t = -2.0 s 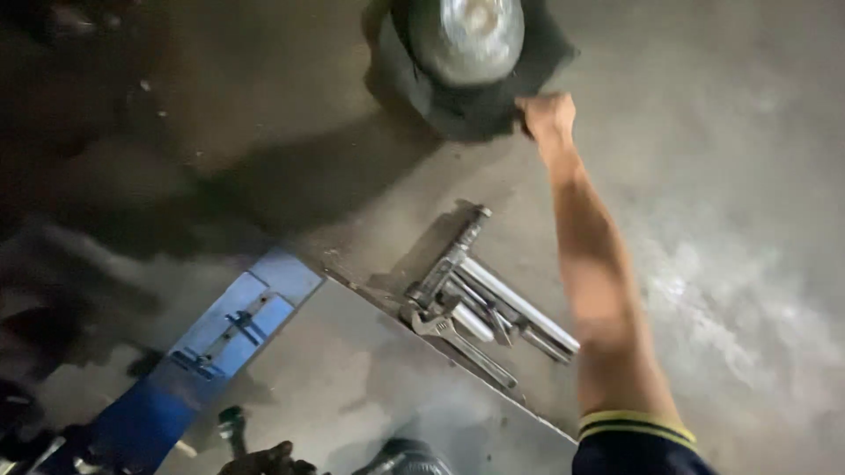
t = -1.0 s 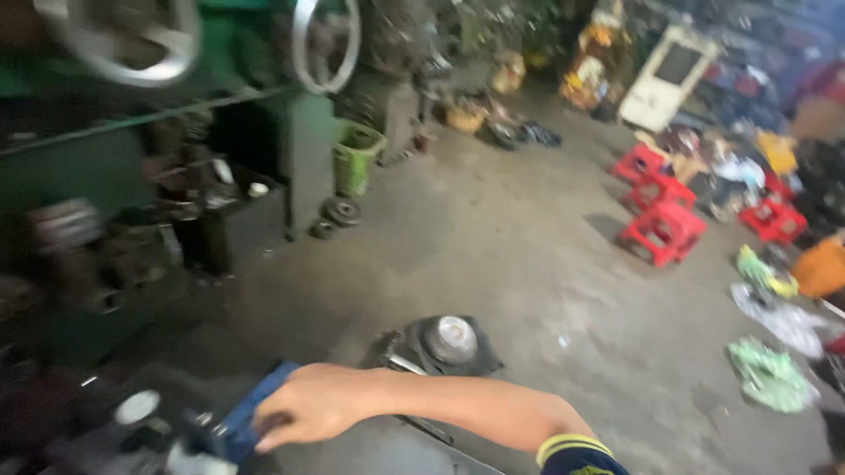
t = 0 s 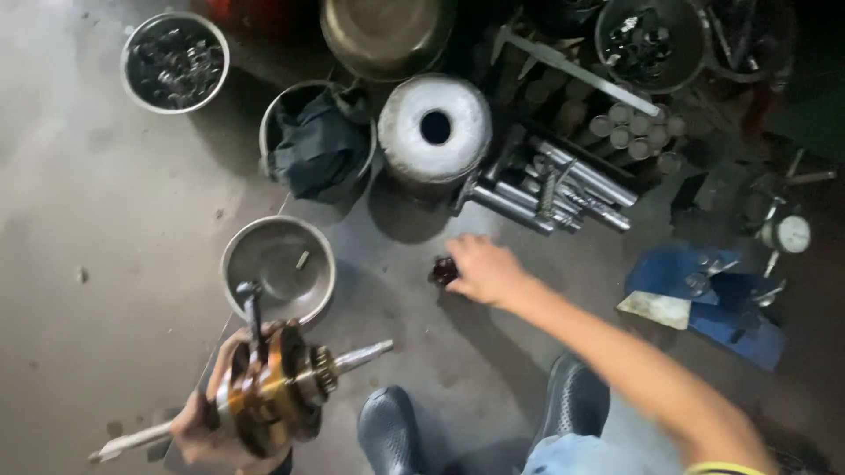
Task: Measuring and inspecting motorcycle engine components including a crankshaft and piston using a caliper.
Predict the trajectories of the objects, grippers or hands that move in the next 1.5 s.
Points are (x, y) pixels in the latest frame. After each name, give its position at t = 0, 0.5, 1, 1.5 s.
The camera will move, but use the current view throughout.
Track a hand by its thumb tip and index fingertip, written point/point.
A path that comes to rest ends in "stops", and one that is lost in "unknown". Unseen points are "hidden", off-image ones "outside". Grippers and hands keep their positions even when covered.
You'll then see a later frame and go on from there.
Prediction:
crankshaft with connecting rod: (271, 389) (296, 402) outside hidden
metal piston: (444, 272) (503, 297) hidden hidden
left hand: (192, 413)/(203, 383) (273, 371)/(300, 371) outside unknown
right hand: (452, 293)/(449, 251) (504, 330)/(496, 283) unknown

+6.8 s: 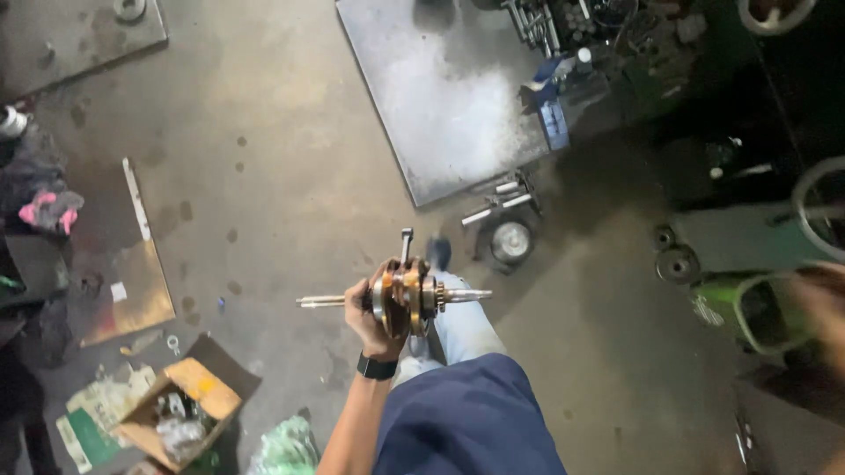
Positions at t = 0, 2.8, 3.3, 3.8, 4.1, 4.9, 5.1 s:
crankshaft with connecting rod: (403, 298) hidden hidden outside outside outside outside
right hand: (714, 294)/(713, 270) outside outside outside outside outside outside

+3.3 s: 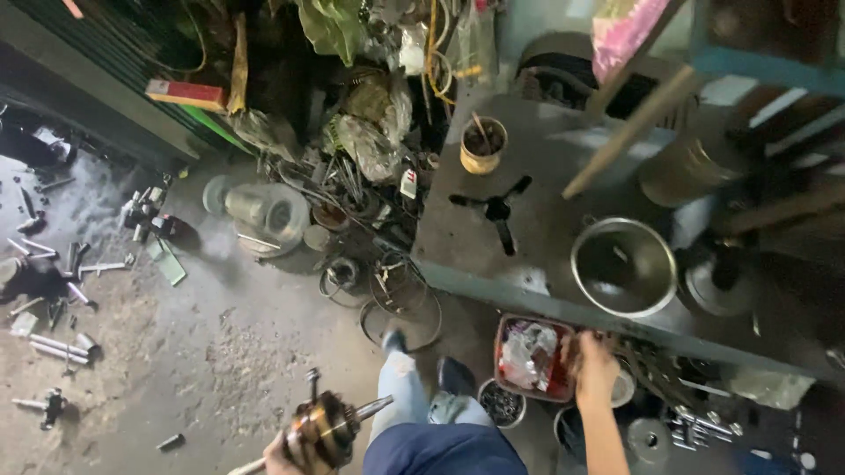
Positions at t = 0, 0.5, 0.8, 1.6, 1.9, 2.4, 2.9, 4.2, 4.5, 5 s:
crankshaft with connecting rod: hidden (419, 330) (475, 334) (567, 302) (573, 319) (608, 312) (596, 318) (406, 267) (408, 291) (456, 285)
steel bowl with a small pin: (623, 267) (623, 267) (623, 267) (623, 267) (623, 267) (623, 267) (623, 267) (600, 280) (582, 165) (525, 114)
yellowish cup with a stick: (482, 144) (482, 144) (482, 144) (482, 144) (535, 197) outside hidden hidden hidden hidden
right hand: (585, 333)/(578, 334) (453, 322)/(455, 312) (512, 316)/(514, 318) (573, 302)/(581, 306) (590, 315)/(599, 318) (613, 311)/(622, 315) (619, 316)/(625, 326) (612, 330)/(610, 325) (580, 205)/(576, 204) (569, 286)/(563, 284)

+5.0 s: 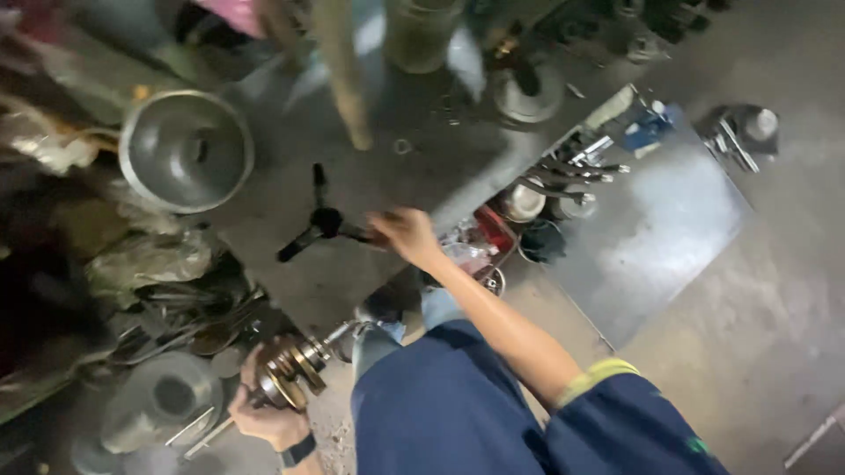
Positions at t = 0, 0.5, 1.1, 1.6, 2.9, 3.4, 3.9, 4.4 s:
crankshaft with connecting rod: (287, 373) (285, 340) (299, 347) (298, 346) (296, 339) (324, 329) (342, 323) (346, 367)
left hand: (235, 390)/(256, 345) (238, 356)/(244, 348) (250, 362)/(261, 330) (251, 354)/(265, 320) (241, 339)/(257, 317) unknown
right hand: (375, 222)/(371, 222) (494, 185)/(469, 185) (506, 195)/(505, 197) (536, 179)/(536, 177) (526, 186)/(511, 188) (463, 187)/(461, 185) (502, 195)/(496, 192) (510, 192)/(507, 193)

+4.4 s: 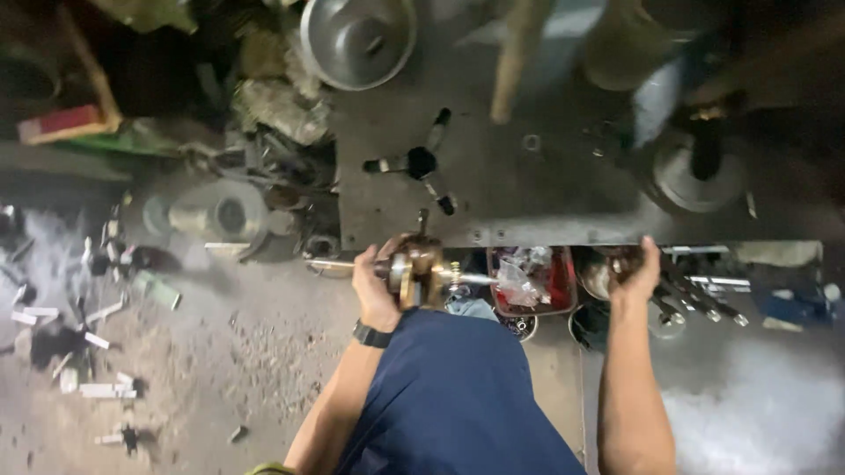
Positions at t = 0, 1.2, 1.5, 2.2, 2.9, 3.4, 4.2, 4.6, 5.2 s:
crankshaft with connecting rod: (419, 273) (410, 275) (403, 273) (380, 273) (404, 265) (418, 267) (426, 256) (342, 213) (368, 199)
left hand: (371, 248)/(402, 235) (367, 252)/(396, 237) (359, 250)/(390, 238) (333, 245)/(368, 229) (361, 237)/(379, 230) (377, 241)/(409, 230) (397, 242)/(420, 222) (377, 257)/(317, 208) (320, 169)/(364, 151)
right hand: (645, 239)/(638, 239) (648, 226)/(644, 226) (651, 229)/(642, 229) (665, 216)/(645, 212) (647, 212)/(638, 214) (628, 211)/(622, 213) (408, 186)/(430, 190) (318, 163)/(325, 133) (383, 171)/(385, 140)

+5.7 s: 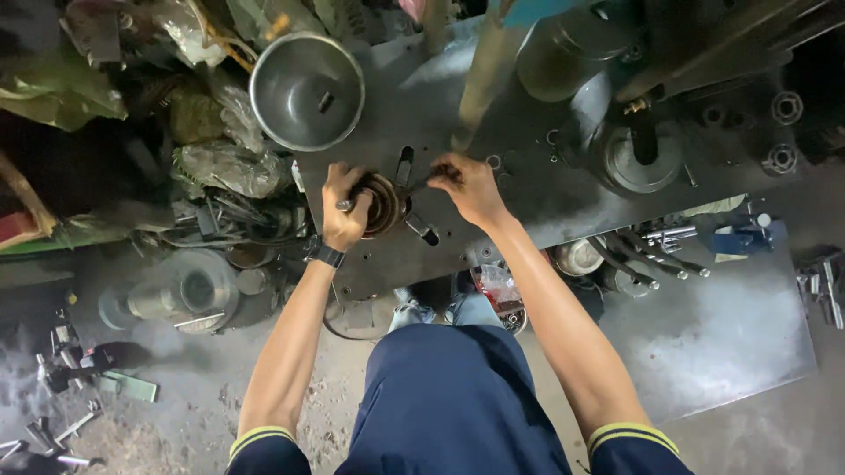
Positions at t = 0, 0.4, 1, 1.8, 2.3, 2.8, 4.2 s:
crankshaft with connecting rod: (374, 205) (375, 207) (388, 232) (387, 200) (367, 220) (373, 185) (415, 157)
left hand: (367, 195)/(364, 172) (368, 198)/(366, 171) (295, 125)/(397, 113) (330, 173)/(389, 149) (264, 151)/(360, 132) (352, 169)/(359, 139) (433, 177)/(397, 127)
right hand: (431, 179)/(434, 166) (434, 180)/(435, 167) (344, 211)/(333, 198) (339, 107)/(347, 121) (327, 200)/(334, 185) (457, 147)/(455, 124) (568, 239)/(562, 233)

